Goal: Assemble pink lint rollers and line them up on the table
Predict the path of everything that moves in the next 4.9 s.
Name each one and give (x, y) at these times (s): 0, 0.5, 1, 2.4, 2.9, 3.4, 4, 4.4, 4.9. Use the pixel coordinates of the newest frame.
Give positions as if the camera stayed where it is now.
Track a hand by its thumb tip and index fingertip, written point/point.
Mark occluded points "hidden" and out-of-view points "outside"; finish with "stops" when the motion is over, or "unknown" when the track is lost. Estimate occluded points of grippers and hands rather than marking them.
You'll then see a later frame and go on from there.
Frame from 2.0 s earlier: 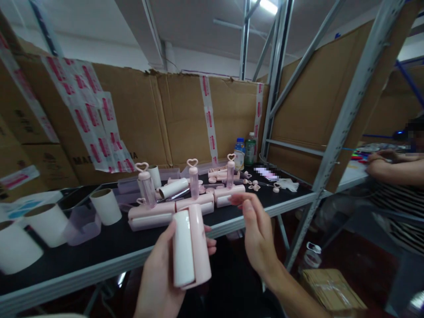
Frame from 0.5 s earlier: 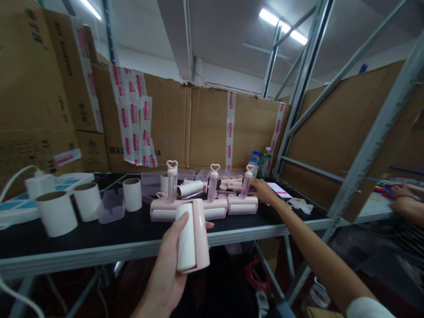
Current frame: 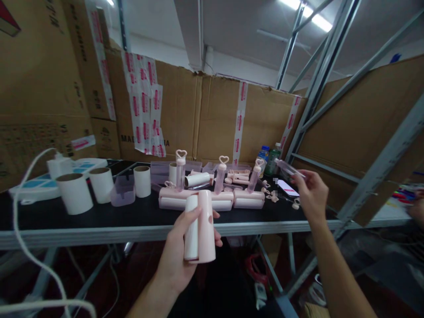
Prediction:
pink lint roller head with white roll: (200, 228) (205, 233) (203, 232) (222, 280) (225, 291) (223, 290) (223, 304) outside (225, 295)
translucent pink handle: (289, 170) (257, 226) (251, 228) (227, 223) (234, 234) (236, 234) (238, 238) (239, 242) (236, 232)
pink heart-shaped cap: (295, 204) (295, 204) (295, 204) (298, 201) (298, 195) (251, 216) (253, 220) (254, 222) (248, 216)
left hand: (203, 207)/(213, 213) (213, 214)/(208, 216) (216, 213)/(207, 210) (238, 232)/(230, 243) (237, 240)/(232, 246) (235, 241)/(231, 244) (239, 244)/(236, 247) (245, 250)/(245, 255) (236, 238)/(231, 244)
right hand: (294, 175)/(295, 172) (269, 235)/(266, 221) (260, 239)/(256, 225) (297, 195)/(302, 188) (298, 190)/(299, 197) (250, 209)/(257, 218) (249, 214)/(258, 224) (251, 215)/(258, 226) (249, 206)/(257, 221)

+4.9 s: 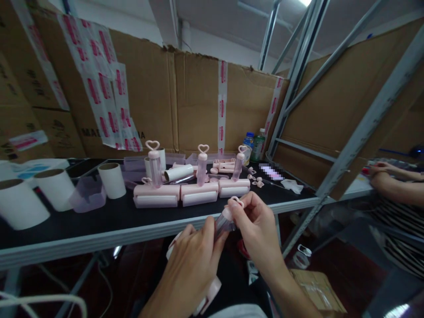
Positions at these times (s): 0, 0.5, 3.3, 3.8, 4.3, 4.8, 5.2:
pink lint roller head with white roll: (211, 292) (210, 281) outside (81, 262) (132, 272) (277, 185) (259, 200)
translucent pink handle: (221, 225) (215, 220) hidden (58, 222) (131, 211) (299, 162) (264, 178)
pink heart-shaped cap: (232, 208) (229, 199) hidden outside (129, 171) (318, 144) (268, 159)
translucent purple roller cover: (88, 194) (88, 194) (123, 245) (148, 231) (150, 274) (274, 191) (258, 207)
left hand: (220, 231)/(216, 237) (213, 227)/(211, 232) outside (101, 207)/(117, 205) (166, 215)/(166, 207) (142, 195)/(132, 182) (150, 200)/(139, 182)
right hand: (231, 199)/(240, 213) (223, 202)/(219, 207) (155, 208)/(169, 179) (164, 203)/(172, 183) (165, 264)/(158, 226) (286, 189)/(284, 180) (266, 200)/(261, 191)

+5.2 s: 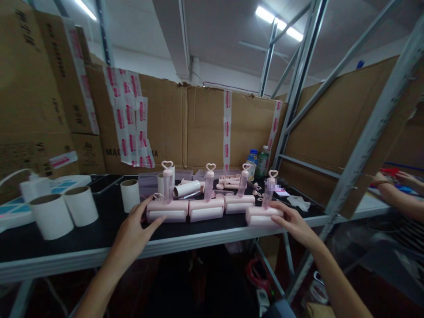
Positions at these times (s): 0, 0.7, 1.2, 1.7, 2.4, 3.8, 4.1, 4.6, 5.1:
pink lint roller head with white roll: (264, 216) (249, 210) (245, 207) (242, 209) (230, 210) stops
translucent pink handle: (268, 194) (251, 191) (248, 189) (244, 191) (233, 191) stops
pink heart-shaped cap: (272, 177) (256, 173) (252, 171) (248, 174) (236, 173) stops
translucent purple roller cover: (265, 223) (250, 216) (248, 213) (245, 215) (230, 216) (235, 214) stops
assembled pink lint roller: (167, 210) (148, 224) (207, 215) (197, 213) (193, 213) stops
assembled pink lint roller: (207, 208) (207, 208) (207, 208) (200, 197) (193, 198) stops
assembled pink lint roller: (240, 204) (240, 204) (240, 204) (233, 198) (223, 196) stops
white adhesive paper roll: (131, 195) (131, 195) (131, 195) (131, 195) (131, 195) (128, 192) (170, 222) (212, 240) (211, 255)
round pink end plug: hidden hidden hidden hidden hidden hidden (261, 174) (224, 224) (219, 228)
left hand: (164, 213)/(155, 196) (140, 228)/(136, 217) (199, 222)/(195, 201) (193, 219)/(193, 198) (188, 222)/(188, 196) (142, 187)/(112, 179) (180, 216)/(178, 193) (218, 244)/(212, 204) (221, 248)/(218, 211)
right hand: (273, 216)/(268, 207) (249, 216)/(247, 193) (244, 218)/(239, 190) (242, 218)/(237, 194) (233, 215)/(230, 190) unknown

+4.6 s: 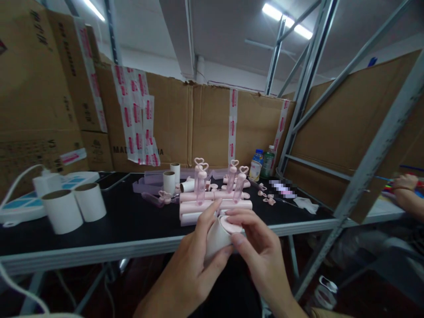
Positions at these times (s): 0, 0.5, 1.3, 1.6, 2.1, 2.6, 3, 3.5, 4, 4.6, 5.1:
white adhesive paper roll: (219, 240) (219, 255) (227, 279) (226, 286) (221, 282) (191, 240) (192, 239) (197, 223) (204, 226) (226, 251) (234, 260)
round pink end plug: (232, 224) (227, 228) (239, 237) (236, 238) (234, 235) hidden hidden hidden (175, 221) (207, 215) (218, 218)
round pink end plug: hidden hidden hidden hidden hidden hidden hidden (247, 223) (237, 232) (253, 281) (248, 300)
left hand: (226, 245)/(219, 203) (229, 248)/(225, 210) (239, 247)/(228, 215) (236, 248)/(229, 218) (229, 238)/(230, 215) (197, 212)/(195, 204) (200, 215)/(192, 201) (199, 215)/(182, 205) (202, 216)/(188, 208) (219, 223)/(218, 211) (229, 229)/(230, 217)
right hand: (233, 234)/(230, 224) (230, 258)/(225, 228) (241, 266)/(230, 232) (241, 264)/(229, 235) (246, 263)/(234, 225) (247, 187)/(249, 185) (244, 184)/(246, 182) (247, 232)/(251, 196) (227, 249)/(237, 222) outside/(234, 221) outside/(239, 210)

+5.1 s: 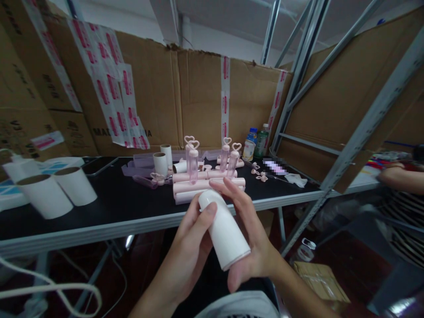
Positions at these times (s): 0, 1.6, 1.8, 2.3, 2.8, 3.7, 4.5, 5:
white adhesive paper roll: (224, 230) (196, 217) (198, 216) (206, 216) (207, 213) (221, 220) (230, 224) (227, 225)
round pink end plug: (208, 193) (197, 184) (200, 185) (205, 188) (207, 183) (220, 187) (230, 191) (227, 192)
round pink end plug: (237, 261) (196, 245) (198, 244) (207, 243) (210, 243) hidden hidden hidden
pink roller frame: hidden hidden (240, 157) (303, 172) (239, 213) (238, 225) (250, 232) (246, 234)
left hand: (219, 202)/(220, 192) (190, 199)/(195, 190) (193, 200)/(198, 189) (202, 201)/(205, 193) (207, 199)/(201, 188) (233, 208)/(212, 189) (243, 214)/(220, 192) (239, 217)/(222, 193)
right hand: (228, 310)/(228, 183) (228, 149)/(228, 144) (240, 143)/(240, 144) (309, 156)/(293, 157) (233, 192)/(230, 204) (237, 191)/(232, 205) (247, 186)/(238, 197) (244, 185)/(235, 200)

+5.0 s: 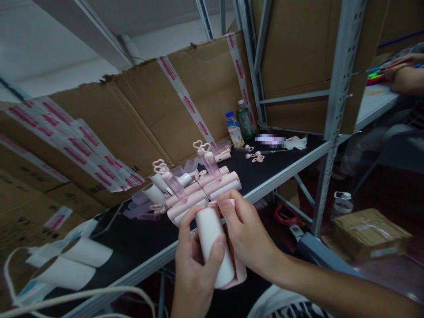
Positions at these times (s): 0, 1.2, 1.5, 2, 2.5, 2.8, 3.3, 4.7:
white adhesive paper roll: (215, 246) (214, 240) (202, 261) outside outside outside (120, 294) (122, 291)
round pink end plug: (206, 208) (211, 208) (191, 226) (135, 251) (52, 290) outside (99, 256) (115, 270)
pink roller frame: (236, 250) (227, 237) (215, 257) outside outside (66, 307) (140, 278) (145, 271)
translucent pink handle: (148, 216) (148, 216) (148, 216) (164, 216) (186, 215) (202, 215) (215, 214) (219, 223)
left hand: (224, 233)/(203, 211) (219, 231)/(214, 205) (207, 234)/(202, 218) outside outside (18, 303)/(49, 278) (124, 255)/(133, 244) (154, 266)/(126, 253)
right hand: (217, 196)/(218, 213) (224, 199)/(211, 197) (222, 205)/(209, 192) unknown

